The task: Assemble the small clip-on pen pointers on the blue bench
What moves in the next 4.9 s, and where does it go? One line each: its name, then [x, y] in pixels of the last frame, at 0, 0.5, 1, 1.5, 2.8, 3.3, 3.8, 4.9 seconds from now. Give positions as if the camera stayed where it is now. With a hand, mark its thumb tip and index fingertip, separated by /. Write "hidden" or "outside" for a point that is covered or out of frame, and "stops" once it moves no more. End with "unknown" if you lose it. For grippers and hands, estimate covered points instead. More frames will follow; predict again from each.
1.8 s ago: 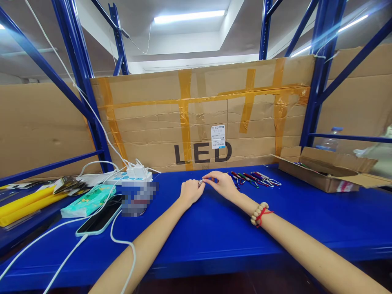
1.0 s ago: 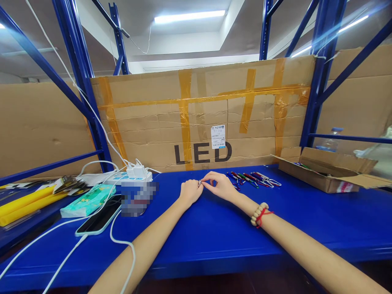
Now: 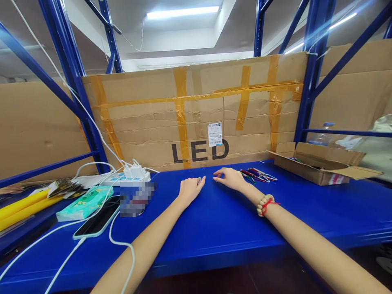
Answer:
silver pen pointer: [199, 180] [206, 187] [207, 187] [208, 187] [201, 180] [199, 177] [202, 178] [206, 181]
small silver pen cap: [219, 176] [214, 180] [215, 181] [214, 182] hidden hidden [204, 176] [209, 181]
left hand: [204, 177]/[198, 189] [212, 187]/[204, 193] [212, 188]/[203, 193] [212, 189]/[205, 192] [206, 180]/[200, 184] [202, 177]/[200, 179] [204, 178]/[204, 181] [207, 184]/[210, 183]
right hand: [215, 178]/[214, 176] [217, 181]/[215, 180] [216, 181]/[215, 181] [216, 182]/[215, 183] [212, 183]/[212, 184] [213, 180]/[215, 181] [207, 175]/[207, 175] [209, 182]/[210, 182]

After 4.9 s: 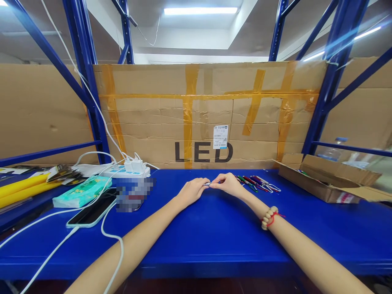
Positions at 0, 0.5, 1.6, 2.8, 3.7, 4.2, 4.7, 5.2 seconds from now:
left hand: [207, 186]/[210, 185] [205, 181]/[208, 180] [210, 190]/[213, 194] [205, 187]/[213, 184] stops
right hand: [209, 185]/[211, 185] [209, 180]/[209, 177] [211, 188]/[214, 188] [208, 182]/[210, 184] [211, 181]/[212, 183] [212, 184]/[215, 188] [211, 180]/[211, 181] [210, 181]/[211, 183]

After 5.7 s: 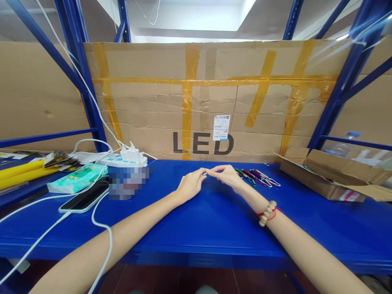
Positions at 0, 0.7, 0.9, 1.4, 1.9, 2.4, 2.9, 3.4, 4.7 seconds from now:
silver pen pointer: [204, 174] [205, 172] [203, 169] [201, 166] [204, 169] [206, 182] [205, 182] [204, 181] [199, 182]
small silver pen cap: [207, 171] [207, 170] [205, 168] [202, 164] [205, 167] [208, 182] [207, 182] [206, 181] hidden
blue pen pointer barrel: hidden hidden hidden hidden hidden hidden hidden [262, 175] [202, 172]
short blue pen cap: hidden hidden hidden [230, 181] [217, 180] [224, 178] [224, 178] [224, 178] hidden
left hand: [204, 175]/[210, 173] [204, 173]/[205, 176] [204, 171]/[203, 177] [200, 169]/[199, 175] [205, 172]/[204, 175] [206, 180]/[208, 182] [204, 179]/[205, 181] [203, 179]/[204, 181] [193, 175]/[198, 177]
right hand: [204, 172]/[207, 173] [228, 179]/[229, 177] [230, 178]/[229, 174] [230, 175]/[232, 172] [217, 181]/[215, 177] [261, 171]/[268, 171] [262, 171]/[268, 175] [258, 171]/[259, 170] [203, 175]/[199, 170]

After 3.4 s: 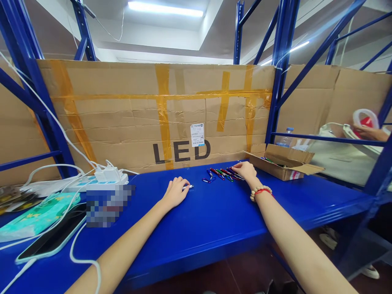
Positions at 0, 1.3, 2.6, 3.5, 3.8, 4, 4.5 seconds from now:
blue pen pointer barrel: [236, 171] [186, 179] [188, 182] [182, 178] [181, 177] [183, 177] [187, 176]
left hand: [188, 185]/[190, 187] [179, 183]/[183, 185] [185, 176]/[183, 187] [180, 172]/[184, 183] [179, 172]/[182, 184] [180, 172]/[183, 184] [185, 173]/[190, 183]
right hand: [233, 169]/[234, 168] [187, 182]/[184, 178] [187, 185]/[189, 188] [188, 176]/[189, 180] [190, 173]/[189, 176] [190, 173]/[188, 175] [191, 170]/[190, 173]

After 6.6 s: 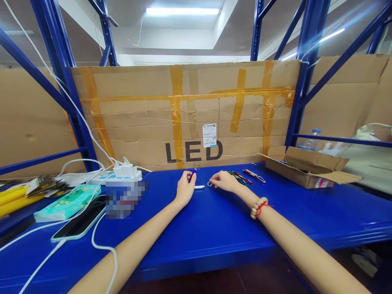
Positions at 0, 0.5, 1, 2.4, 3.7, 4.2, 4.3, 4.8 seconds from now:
short blue pen cap: [217, 183] [216, 183] [201, 180] [200, 178] [199, 178] [201, 170] stops
right hand: [211, 179]/[211, 184] [219, 185]/[219, 184] [202, 181]/[201, 180] [199, 179]/[204, 186] [200, 181]/[204, 186] [203, 172]/[202, 175] [204, 171]/[202, 173] [201, 175]/[198, 172]

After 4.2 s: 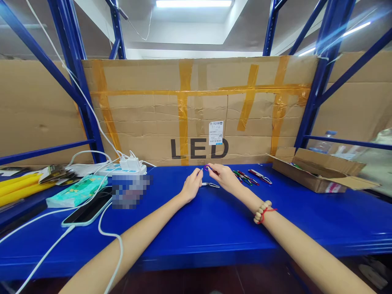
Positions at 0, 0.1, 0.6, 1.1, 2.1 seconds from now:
blue pen pointer barrel: [202, 171] [203, 171] [202, 171] [201, 173] [252, 172]
right hand: [209, 169]/[207, 172] [209, 168]/[207, 170] [206, 171]/[203, 169] [204, 175]/[202, 174] [255, 171]/[252, 170]

